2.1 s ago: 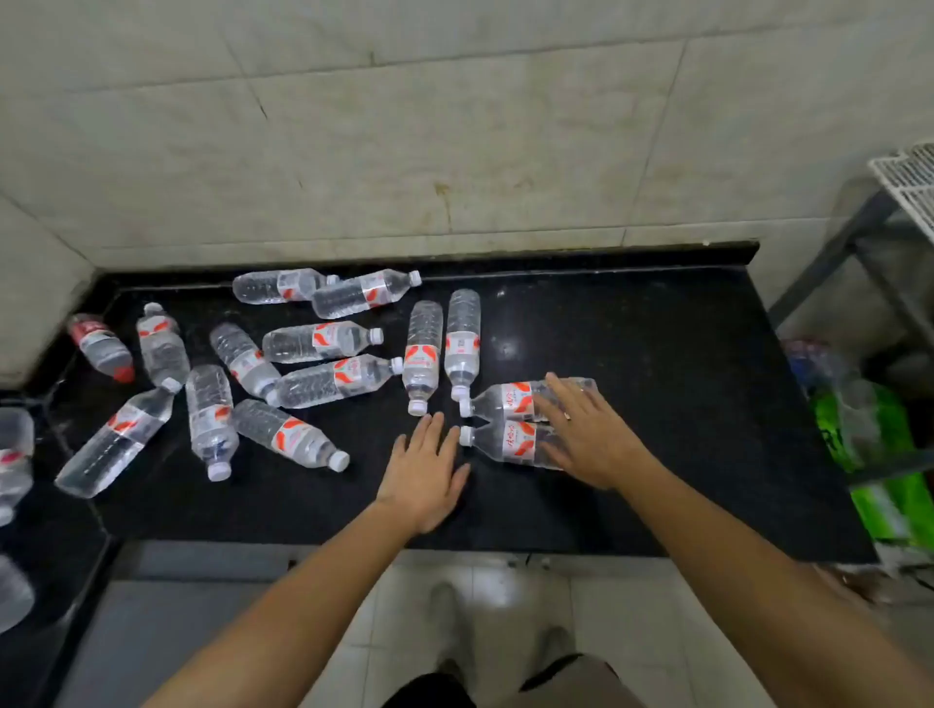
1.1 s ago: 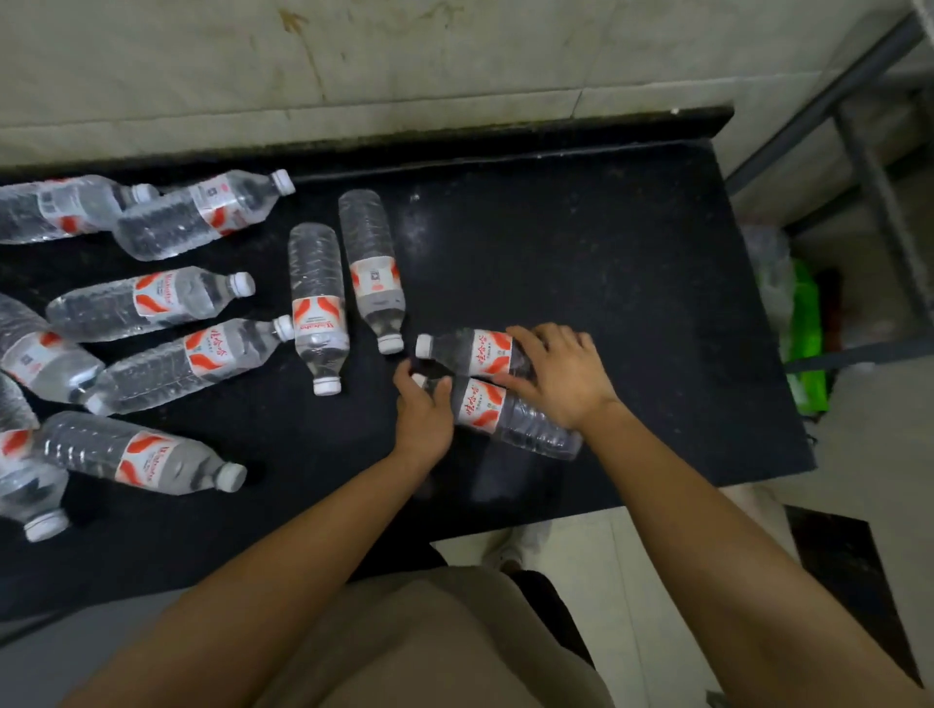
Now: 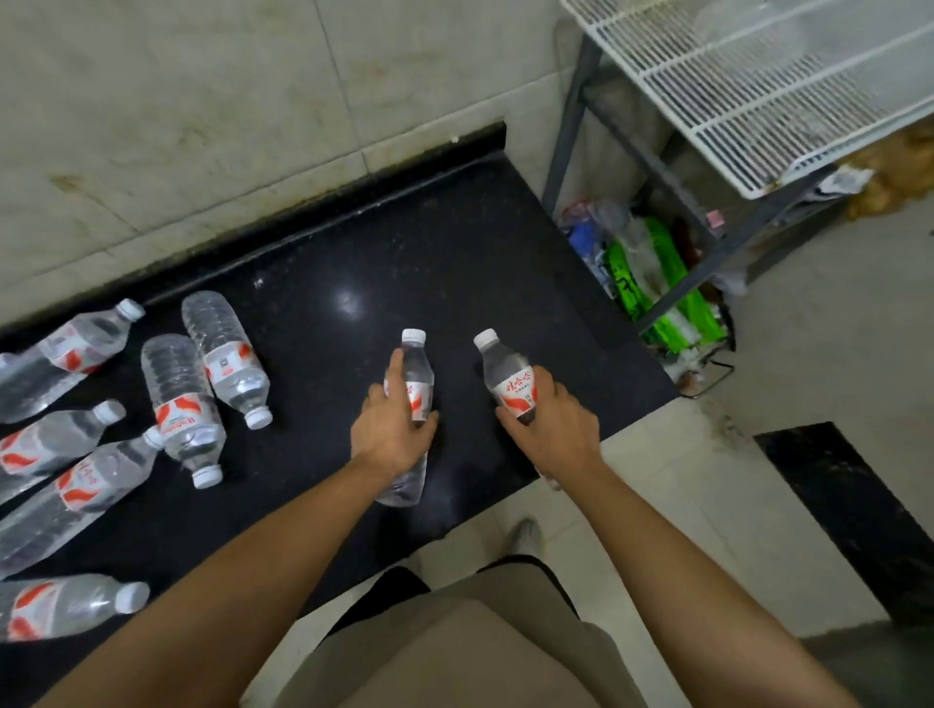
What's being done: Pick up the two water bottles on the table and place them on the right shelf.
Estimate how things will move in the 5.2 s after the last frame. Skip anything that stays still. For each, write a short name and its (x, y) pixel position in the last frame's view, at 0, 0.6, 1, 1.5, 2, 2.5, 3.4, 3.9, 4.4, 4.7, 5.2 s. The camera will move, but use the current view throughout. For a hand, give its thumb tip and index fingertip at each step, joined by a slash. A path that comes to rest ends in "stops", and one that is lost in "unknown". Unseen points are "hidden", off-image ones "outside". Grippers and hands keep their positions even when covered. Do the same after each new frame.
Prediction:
clear water bottle with white cap: (409, 420) (577, 137) (915, 81) outside outside outside outside outside stops
clear water bottle with white cap: (517, 397) (814, 247) outside outside outside outside outside outside stops
left hand: (435, 412)/(394, 349) (643, 142)/outside outside outside outside outside outside outside (701, 53)/(628, 42) (696, 179)/(600, 181) outside
right hand: (499, 407)/(536, 371) (758, 234)/(893, 191) outside outside outside outside outside outside outside (693, 82)/outside (398, 465)/(316, 371)

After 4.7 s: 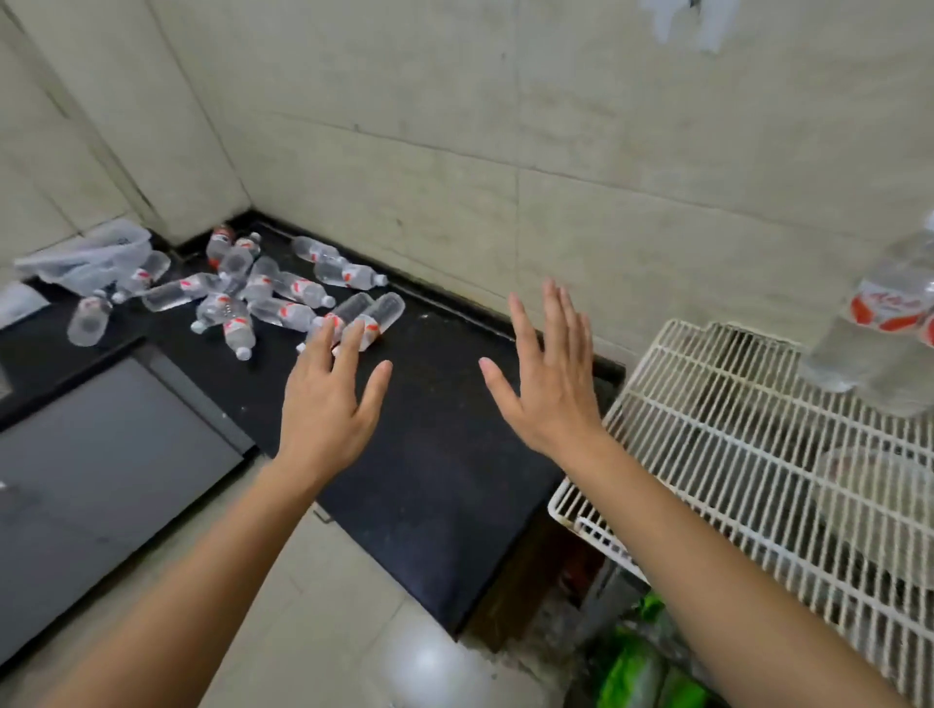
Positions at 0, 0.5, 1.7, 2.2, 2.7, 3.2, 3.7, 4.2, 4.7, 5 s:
clear water bottle with white cap: (238, 330) (238, 330) (238, 330) (240, 319) (243, 294) (241, 308) (243, 312) (244, 310) (178, 325) (149, 446)
clear water bottle with white cap: (339, 318) (339, 318) (339, 318) (335, 314) (288, 306) (283, 324) (270, 332) (258, 368) (238, 414) (224, 605)
left hand: (382, 365)/(357, 324) (139, 358)/(123, 327) (228, 346)/(258, 325) (248, 344)/(265, 340) (237, 258)/(248, 267) (246, 288)/(249, 293) (244, 295)/(258, 295) (258, 290)/(263, 296) (185, 271)/(228, 292) (179, 355)/(207, 390)
right hand: (489, 358)/(519, 294) (248, 347)/(269, 297) (322, 351)/(312, 327) (311, 349)/(303, 334) (283, 275)/(291, 279) (281, 300)/(295, 299) (246, 328)/(283, 314) (282, 313)/(279, 338) (221, 328)/(227, 356) (175, 489)/(208, 531)

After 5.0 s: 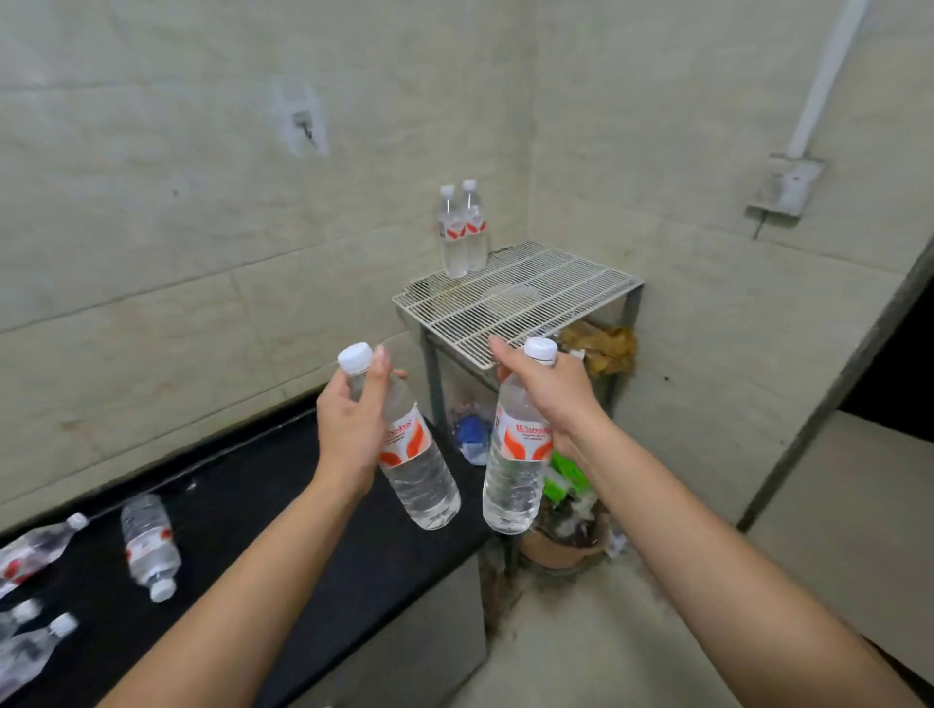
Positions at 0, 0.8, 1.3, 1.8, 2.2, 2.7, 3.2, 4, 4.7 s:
clear water bottle with white cap: (406, 442) (509, 261) (487, 259) (481, 254) (480, 259) (458, 262) (422, 248) (421, 260) (421, 260)
clear water bottle with white cap: (521, 438) (588, 277) (541, 252) (517, 262) (516, 265) (505, 265) (479, 245) (474, 253) (474, 253)
left hand: (383, 349)/(397, 372) (512, 200)/(509, 208) (497, 207)/(485, 212) (486, 199)/(480, 199) (488, 204)/(480, 199) (454, 200)/(452, 208) (425, 189)/(412, 200) (429, 175)/(405, 185) (400, 328)/(359, 317)
right hand: (491, 340)/(503, 365) (576, 194)/(577, 217) (540, 176)/(543, 201) (527, 202)/(513, 206) (523, 196)/(513, 197) (504, 183)/(510, 211) (476, 179)/(484, 193) (482, 172)/(487, 157) (431, 274)/(411, 242)

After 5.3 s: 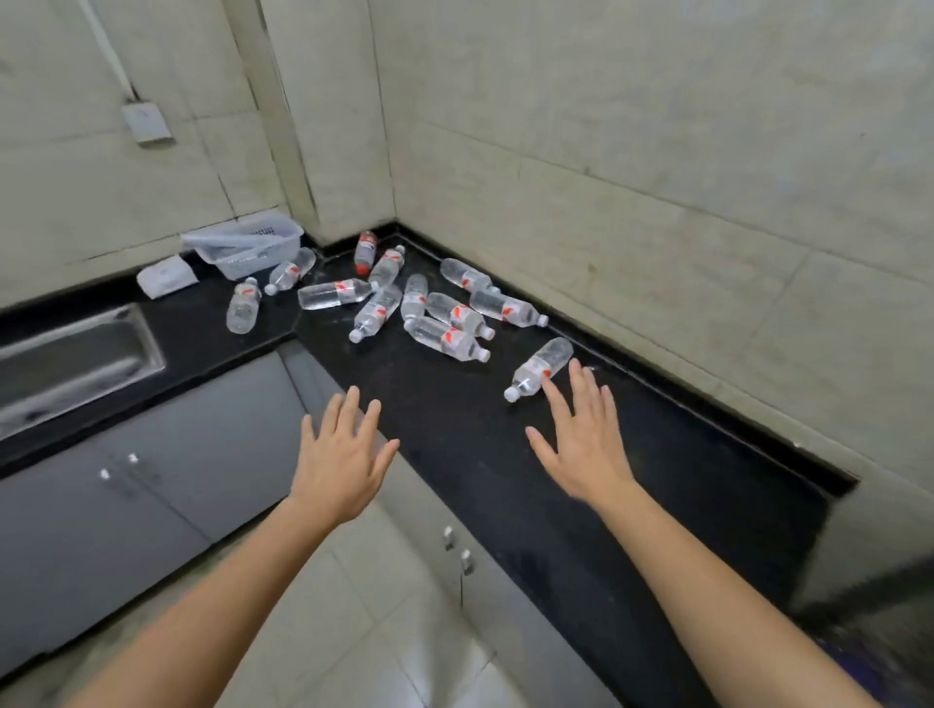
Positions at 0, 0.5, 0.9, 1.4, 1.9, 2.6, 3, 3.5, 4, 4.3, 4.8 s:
clear water bottle with white cap: (445, 339) (445, 339) (445, 339) (445, 333) (442, 336) (464, 314) (456, 311) (455, 312) (471, 325) (516, 370) (699, 664)
clear water bottle with white cap: (539, 369) (539, 369) (539, 369) (539, 369) (537, 370) (515, 367) (500, 362) (502, 353) (509, 398) (526, 427) outside
left hand: (394, 436)/(372, 401) (414, 389)/(408, 364) (438, 344)/(440, 324) (452, 355)/(469, 335) (456, 355)/(467, 345) (481, 308)/(476, 317) (473, 305)/(466, 306) (469, 315)/(468, 313) (505, 321)/(500, 326) (568, 367)/(564, 376) (825, 649)/(807, 659)
right hand: (533, 428)/(552, 380) (508, 407)/(522, 374) (520, 389)/(530, 361) (494, 390)/(537, 400) (517, 389)/(542, 401) (534, 343)/(536, 349) (508, 344)/(520, 349) (480, 347)/(518, 345) (527, 387)/(543, 400) (587, 414)/(576, 428) outside

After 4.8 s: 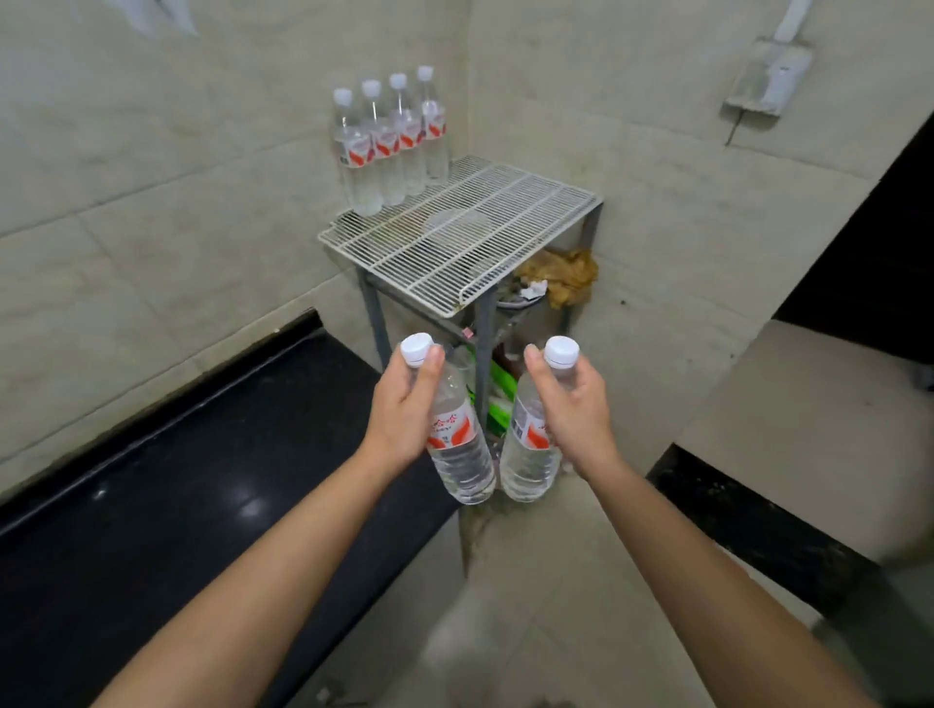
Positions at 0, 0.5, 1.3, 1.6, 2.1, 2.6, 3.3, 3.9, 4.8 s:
clear water bottle with white cap: (452, 423) (495, 228) (401, 143) (388, 140) (375, 155) (365, 164) stops
clear water bottle with white cap: (537, 423) (590, 229) (460, 140) (414, 138) (400, 151) (390, 155) (397, 151) stops
left hand: (440, 349)/(441, 364) (494, 166)/(490, 172) (383, 102)/(379, 106) (367, 103)/(364, 111) (387, 175)/(355, 183) (386, 203)/(355, 194) (302, 274)/(249, 280) outside outside
right hand: (528, 350)/(531, 364) (589, 162)/(590, 182) (446, 95)/(447, 104) (391, 98)/(393, 113) (411, 173)/(409, 166) (405, 189)/(398, 166) (339, 259)/(312, 239) (120, 499)/(55, 450) outside

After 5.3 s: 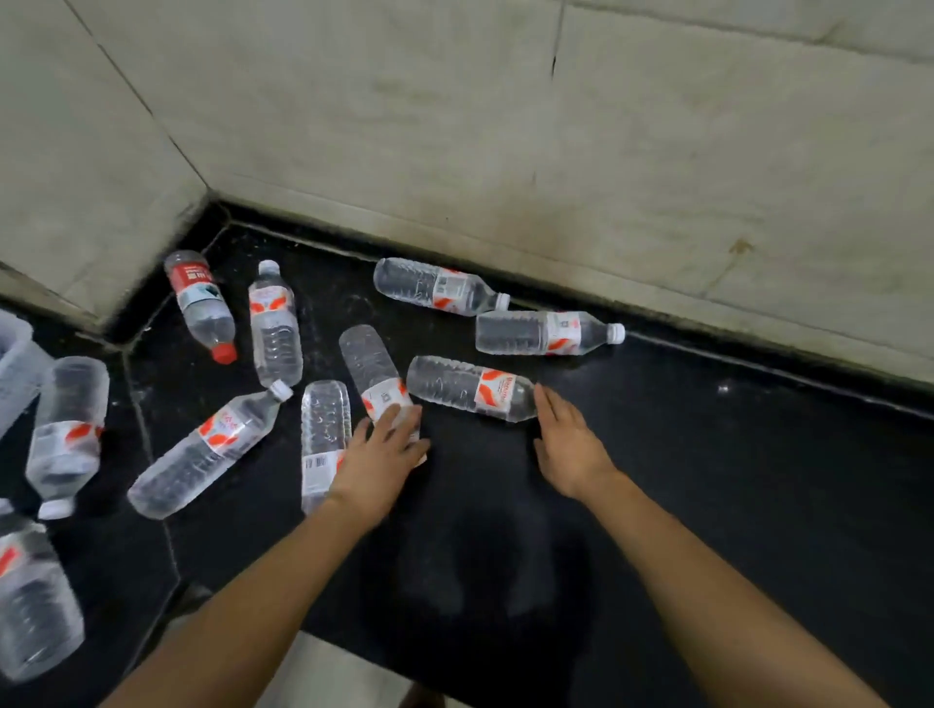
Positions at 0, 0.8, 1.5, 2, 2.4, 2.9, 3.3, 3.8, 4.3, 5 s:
clear water bottle with white cap: (378, 381) (381, 384) (466, 481) (534, 514) outside hidden hidden hidden outside hidden
clear water bottle with white cap: (474, 388) (525, 424) (590, 505) (738, 655) outside hidden hidden hidden hidden hidden
left hand: (391, 472)/(426, 428) (392, 387)/(395, 357) (497, 488)/(474, 449) (567, 462)/(559, 460) outside unknown
right hand: (540, 440)/(544, 384) (565, 464)/(567, 410) (562, 499)/(602, 465) (803, 602)/(799, 599) unknown

